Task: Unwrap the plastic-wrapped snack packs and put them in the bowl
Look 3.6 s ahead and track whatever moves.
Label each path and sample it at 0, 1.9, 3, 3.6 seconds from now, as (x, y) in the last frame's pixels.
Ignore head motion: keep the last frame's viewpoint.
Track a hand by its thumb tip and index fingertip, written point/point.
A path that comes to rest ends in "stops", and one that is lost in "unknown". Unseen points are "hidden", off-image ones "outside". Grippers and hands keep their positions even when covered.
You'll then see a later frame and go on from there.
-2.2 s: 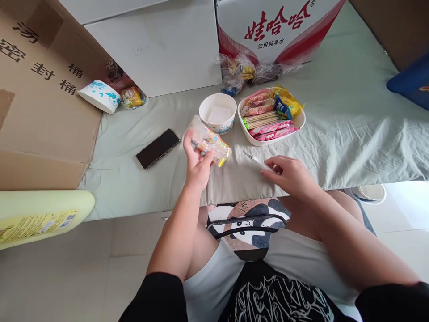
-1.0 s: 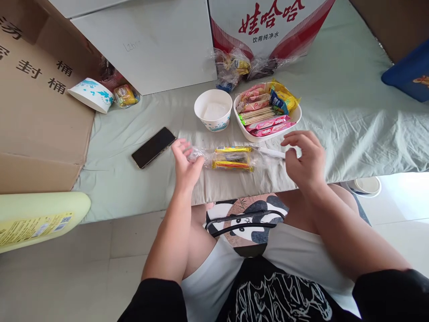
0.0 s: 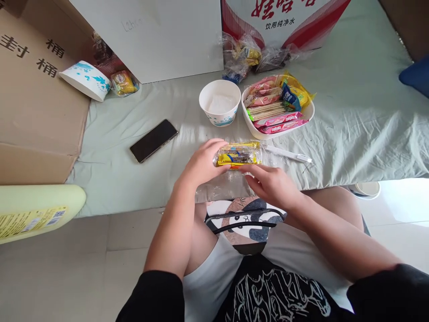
bunch of yellow snack bars: (238, 155) (312, 98) (277, 109) (275, 107)
clear plastic wrap sheet: (233, 172) (244, 170) stops
left hand: (226, 164)/(227, 144) (215, 140)/(219, 148) (223, 140)/(225, 149) (227, 140)/(226, 150)
right hand: (249, 177)/(238, 173) (281, 128)/(287, 116) (265, 99)/(264, 97) (267, 110)/(264, 111)

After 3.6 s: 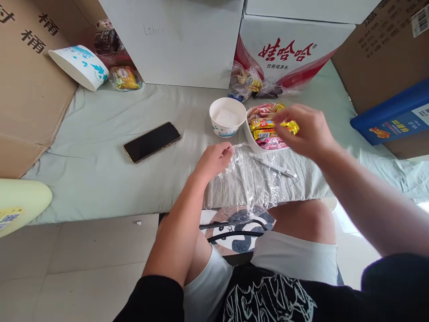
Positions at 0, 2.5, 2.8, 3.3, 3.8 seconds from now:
clear plastic wrap sheet: (245, 179) (249, 175) (247, 176) (251, 172) (252, 173)
left hand: (232, 150)/(230, 159) (218, 154)/(212, 152) (206, 146)/(197, 146) (209, 147)/(199, 149) (206, 152)/(200, 154)
right hand: (272, 130)/(269, 131) (292, 159)/(295, 151) (283, 169)/(286, 166) (291, 167)/(292, 162) (301, 158)/(294, 160)

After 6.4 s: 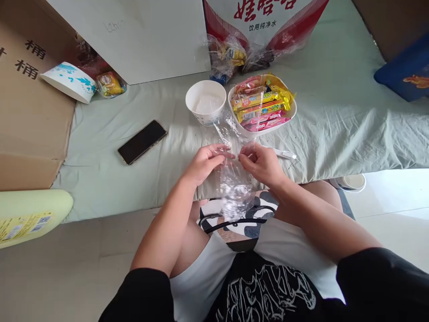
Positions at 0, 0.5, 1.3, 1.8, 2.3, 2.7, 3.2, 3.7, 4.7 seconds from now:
clear plastic wrap sheet: (235, 165) (231, 164) (229, 164) (228, 151) (229, 158) (239, 140) (237, 155) (237, 162) (209, 99)
left hand: (231, 159)/(229, 151) (224, 153)/(220, 140) (217, 154)/(211, 147) (221, 155)/(220, 148) (213, 151)/(209, 153) (230, 153)/(222, 144) (232, 147)/(237, 157) (244, 173)/(236, 159) (220, 101)/(216, 101)
right hand: (239, 158)/(242, 158) (245, 153)/(245, 154) (241, 157)/(246, 135) (237, 156)/(242, 155) (248, 147)/(248, 151) (245, 152)/(250, 153) (239, 160)/(250, 136) (241, 155)/(244, 150) (258, 137)/(256, 144)

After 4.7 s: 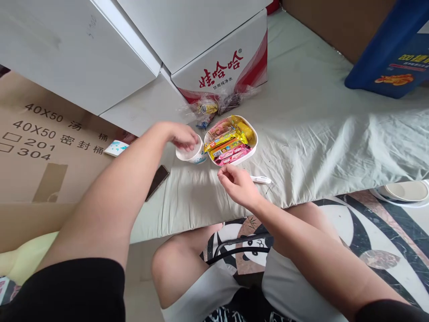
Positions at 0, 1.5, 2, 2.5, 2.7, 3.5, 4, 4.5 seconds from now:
small plastic-wrapped yellow snack pack: (205, 107) (170, 95) (213, 194) (214, 187) (215, 190) (210, 191) (207, 175) (190, 178)
left hand: (197, 147)/(196, 146) (175, 90)/(177, 90) (210, 183)/(212, 170) (210, 192)/(216, 176) (207, 192)/(218, 180) (205, 196)/(191, 166) (201, 182)/(195, 169) (174, 181)/(166, 174)
right hand: (218, 175)/(220, 180) (214, 177)/(214, 180) (206, 199)/(198, 188) (205, 199)/(212, 198) (204, 195)/(218, 194) (206, 202)/(212, 182) (212, 186)/(216, 180) (235, 166)/(232, 160)

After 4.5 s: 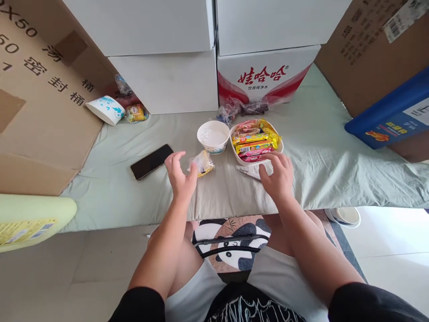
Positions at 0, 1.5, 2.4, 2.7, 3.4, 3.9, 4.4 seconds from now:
bunch of yellow snack bars: (255, 142) (314, 69) hidden hidden hidden hidden hidden
white squarish snack bowl: (256, 143) (311, 80) hidden hidden hidden hidden hidden
pink translucent ribbed bowl: (126, 98) (126, 98) (126, 98) (126, 98) (116, 95) (49, 62) (91, 112)
pile of assorted plastic-wrapped snacks: (123, 87) (123, 87) (123, 87) (123, 87) (118, 88) (47, 48) (82, 101)
left hand: (191, 164)/(185, 153) (290, 137)/(288, 135) (257, 200)/(259, 196) (156, 224)/(183, 222) (162, 177)/(179, 187) (127, 178)/(140, 185) (143, 182)/(160, 192)
right hand: (262, 164)/(259, 158) (310, 82)/(311, 83) (290, 140)/(290, 138) (202, 112)/(203, 113) (123, 106)/(126, 105) (63, 78)/(76, 83) (135, 119)/(139, 128)

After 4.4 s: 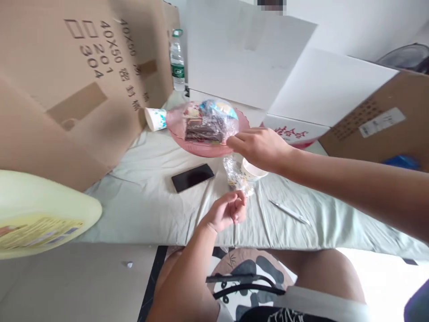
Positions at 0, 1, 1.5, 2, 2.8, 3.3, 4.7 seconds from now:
white utility knife: (290, 212) (290, 212) (290, 212) (290, 212) (290, 212) (294, 213) (273, 202)
small plastic-wrapped yellow snack pack: (239, 182) (239, 182) (239, 182) (239, 182) (239, 182) (239, 182) (264, 200)
pink translucent ribbed bowl: (206, 131) (297, 146) (321, 136) (319, 155) (315, 188) stops
pile of assorted plastic-wrapped snacks: (207, 123) (274, 146) (299, 155) stops
left hand: (240, 195)/(243, 207) (277, 192)/(275, 203) (280, 194)/(277, 206) (278, 195)/(275, 206) (285, 196)/(280, 207) (257, 182)/(249, 186) (276, 211)/(269, 206)
right hand: (245, 145)/(235, 151) (316, 149)/(323, 143) (349, 149)/(355, 148) unknown

